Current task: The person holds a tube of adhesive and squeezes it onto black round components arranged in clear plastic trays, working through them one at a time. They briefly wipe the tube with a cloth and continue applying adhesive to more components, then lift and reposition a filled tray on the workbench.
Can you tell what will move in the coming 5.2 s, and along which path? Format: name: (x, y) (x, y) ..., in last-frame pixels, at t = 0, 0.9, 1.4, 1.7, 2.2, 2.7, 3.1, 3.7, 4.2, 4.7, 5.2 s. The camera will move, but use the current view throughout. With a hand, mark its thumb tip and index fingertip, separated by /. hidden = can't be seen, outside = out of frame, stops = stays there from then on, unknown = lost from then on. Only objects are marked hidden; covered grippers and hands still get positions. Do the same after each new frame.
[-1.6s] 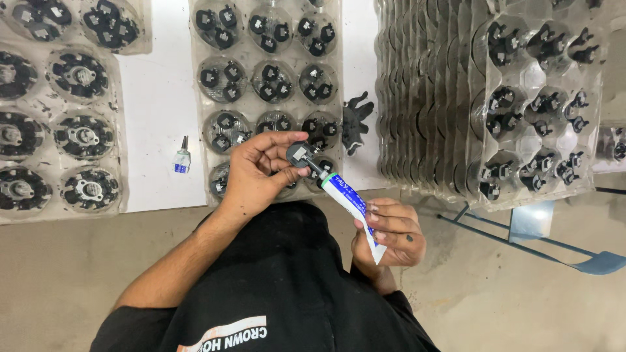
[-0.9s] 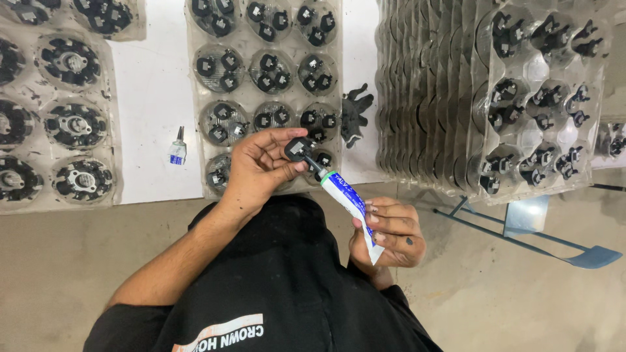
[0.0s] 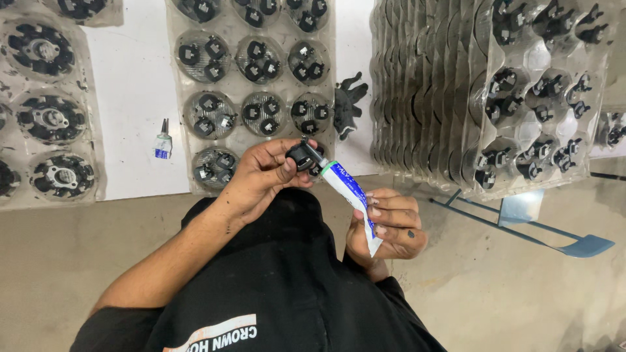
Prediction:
long white and blue adhesive tube: (350, 192) (386, 172) (367, 175) (364, 171) (335, 170) (304, 189) (347, 213) (426, 286) (460, 257) (503, 200) (514, 161)
small black round component: (303, 156) (288, 28) hidden hidden hidden hidden hidden hidden hidden hidden hidden
short rolled-up adhesive tube: (163, 144) (163, 144) (163, 144) (163, 144) (163, 144) (158, 137) (192, 101) (428, 225) (468, 208) (483, 173) (453, 160)
left hand: (292, 161)/(311, 145) (292, 43)/(281, 20) unknown
right hand: (357, 207)/(388, 225) (395, 178)/(417, 193) (375, 181)/(395, 190) (373, 175)/(395, 182) (347, 170)/(370, 171) (313, 190)/(337, 192) (353, 214)/(372, 221) (436, 290)/(446, 297) (471, 262)/(479, 267) (516, 202)/(521, 203) (527, 156)/(534, 154)

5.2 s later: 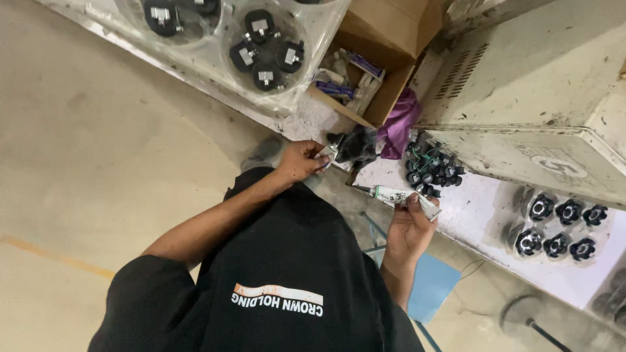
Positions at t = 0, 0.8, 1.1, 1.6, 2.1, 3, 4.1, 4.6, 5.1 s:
long white and blue adhesive tube: (399, 198) (407, 238) (417, 240) (512, 258) (521, 265) (555, 231) (541, 255) (549, 262) (553, 256)
short rolled-up adhesive tube: (328, 154) (331, 135) (331, 134) (339, 131) hidden hidden hidden hidden hidden
clear plastic tray of fifteen black stators: (558, 223) (558, 223) (558, 223) (558, 223) (558, 223) (571, 174) (584, 208) (596, 216) (599, 211)
left hand: (330, 158)/(330, 155) (313, 140)/(312, 121) (315, 139)/(307, 123) (433, 224)/(436, 215) (463, 236)/(465, 226) (474, 202)/(471, 187) (473, 204)/(462, 176) (474, 221)/(472, 202) (481, 217)/(480, 199)
right hand: (415, 198)/(423, 200) (421, 243)/(431, 250) (430, 247)/(440, 255) (525, 265)/(533, 267) (537, 273)/(535, 263) (569, 234)/(561, 228) (552, 262)/(545, 255) (559, 270)/(550, 257) (562, 263)/(555, 252)

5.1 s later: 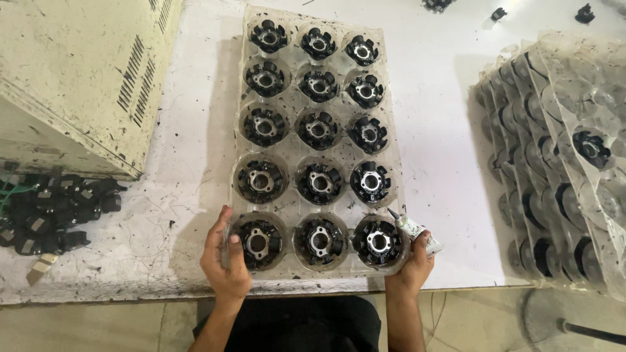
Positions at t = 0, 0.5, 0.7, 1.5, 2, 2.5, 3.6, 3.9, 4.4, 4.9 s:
long white and blue adhesive tube: (415, 232) (407, 227) (403, 227) (398, 233) (395, 240) (394, 244) (393, 242) (398, 240) (413, 227) (417, 226)
left hand: (234, 236)/(227, 214) (235, 234)/(225, 210) (234, 234)/(223, 209) (231, 240)/(219, 218) (226, 251)/(216, 223) (215, 251)/(203, 230) (220, 251)/(210, 224) (229, 245)/(218, 217) (236, 233)/(225, 210) (241, 231)/(231, 208)
right hand: (427, 235)/(416, 226) (420, 230)/(410, 222) (418, 231)/(408, 226) (414, 237)/(404, 237) (413, 244)/(400, 238) (412, 246)/(402, 241) (411, 245)/(402, 240) (415, 242)/(401, 236) (426, 228)/(410, 220) (429, 228)/(416, 220)

